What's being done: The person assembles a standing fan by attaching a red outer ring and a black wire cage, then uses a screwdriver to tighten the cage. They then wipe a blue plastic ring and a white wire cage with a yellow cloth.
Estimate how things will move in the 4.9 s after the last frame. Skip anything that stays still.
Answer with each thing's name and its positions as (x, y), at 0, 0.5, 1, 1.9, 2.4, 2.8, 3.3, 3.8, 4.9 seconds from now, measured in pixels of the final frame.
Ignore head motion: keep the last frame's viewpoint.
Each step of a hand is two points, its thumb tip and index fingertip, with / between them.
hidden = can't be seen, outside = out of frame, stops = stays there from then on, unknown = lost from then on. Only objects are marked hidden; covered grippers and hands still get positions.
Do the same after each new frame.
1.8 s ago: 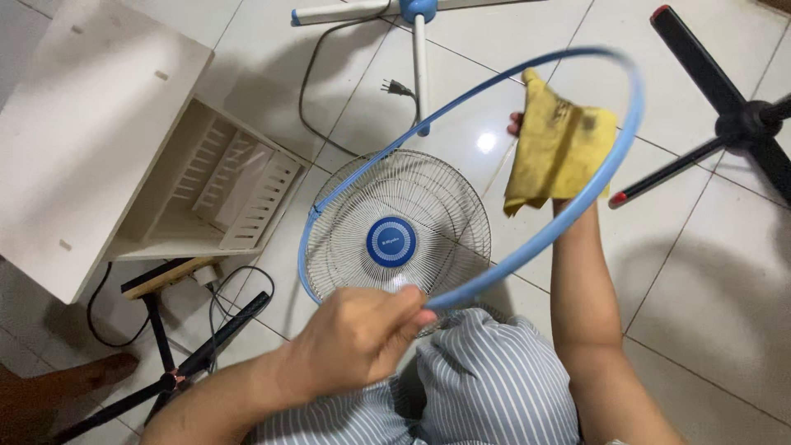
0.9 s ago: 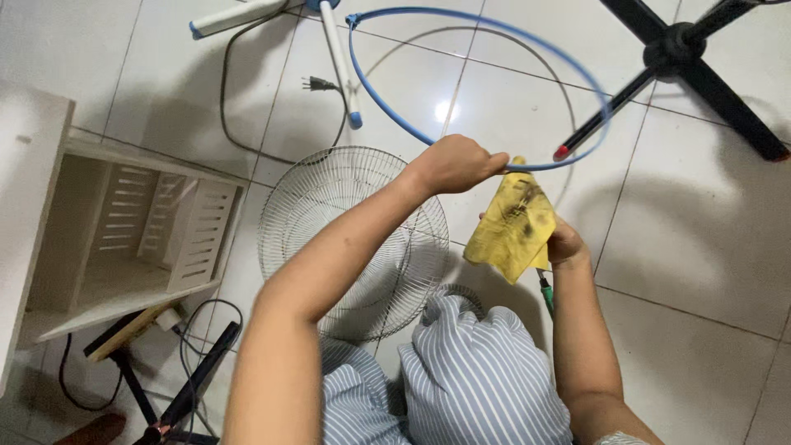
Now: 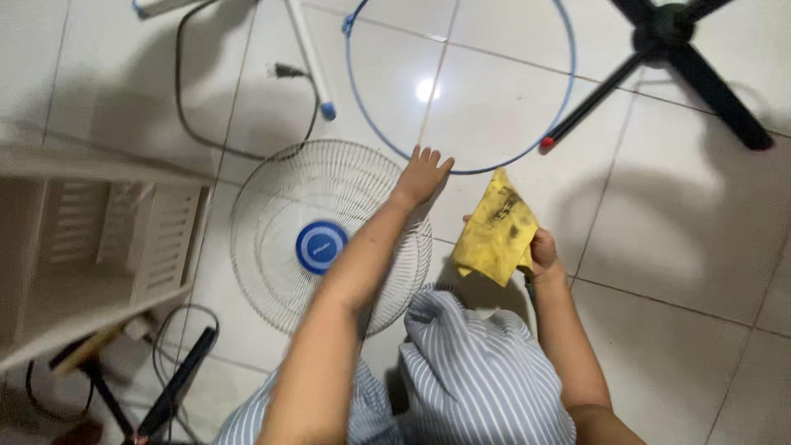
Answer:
yellow cloth: (497, 232) (381, 145) (310, 206) (304, 287) (294, 170) (291, 285) (280, 218) (301, 276) (400, 141)
left hand: (436, 175)/(448, 159) (274, 278)/(227, 269) (303, 300)/(245, 282) (305, 301)/(247, 280) stops
right hand: (519, 221)/(490, 199) (392, 150)/(384, 131) (322, 223)/(311, 210) (312, 289)/(294, 285) (301, 179)/(282, 168) (302, 282)/(273, 277) (266, 239)/(252, 192) (318, 275)/(296, 282) (409, 169)/(397, 159)

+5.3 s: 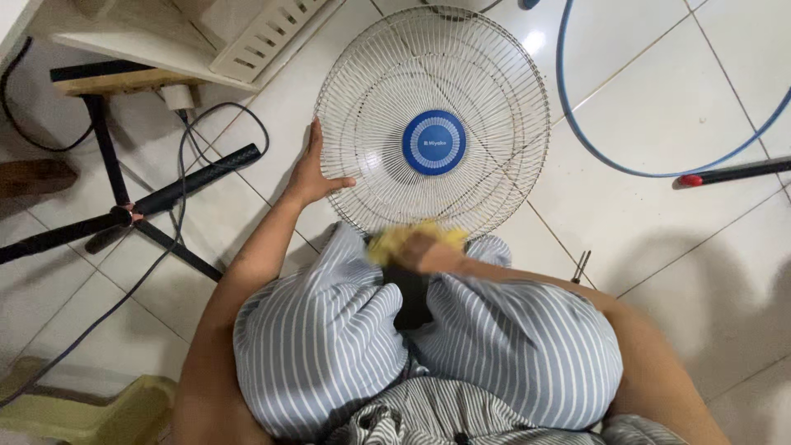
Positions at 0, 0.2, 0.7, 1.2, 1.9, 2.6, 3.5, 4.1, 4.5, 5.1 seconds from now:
yellow cloth: (414, 241) (421, 238) (557, 163) (547, 160) (688, 119) (447, 162) (413, 48) (643, 129) (684, 160) (637, 114)
white wire fan cage with blue hub: (434, 138) (430, 137) (432, 137) (431, 143) (432, 157) (416, 148) (422, 141) (460, 133) (581, 108) (540, 51)
left hand: (355, 183)/(313, 117) (350, 186)/(309, 122) (346, 154)/(297, 120) (325, 112)/(317, 137) (335, 154)/(298, 169) (326, 186)/(313, 197) (348, 201)/(332, 202) (311, 88)/(318, 136) outside/(336, 18) outside
right hand: (411, 248)/(399, 241) (422, 249)/(410, 245) (563, 145)/(575, 136) (545, 140)/(563, 131) (709, 104)/(723, 90) (441, 180)/(446, 151) (427, 50)/(417, 49) (626, 142)/(630, 70) (710, 151)/(706, 115) (648, 97)/(636, 81)

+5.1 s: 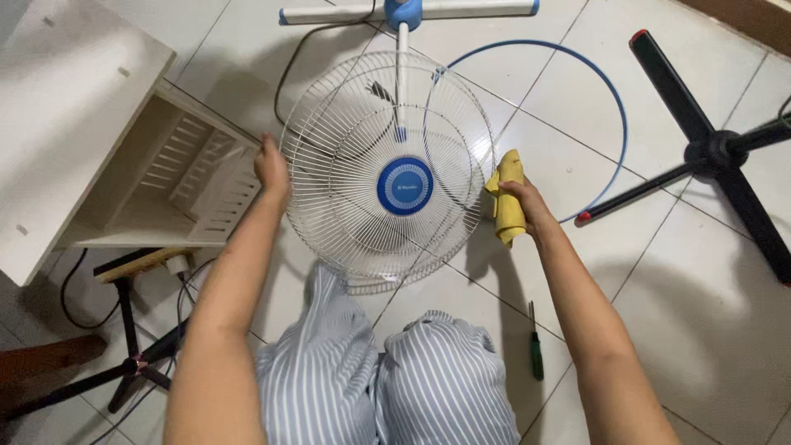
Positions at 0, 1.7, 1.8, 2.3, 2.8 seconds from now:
yellow cloth: (508, 198) hidden outside outside outside
left hand: (263, 136)/(282, 151) outside outside outside outside

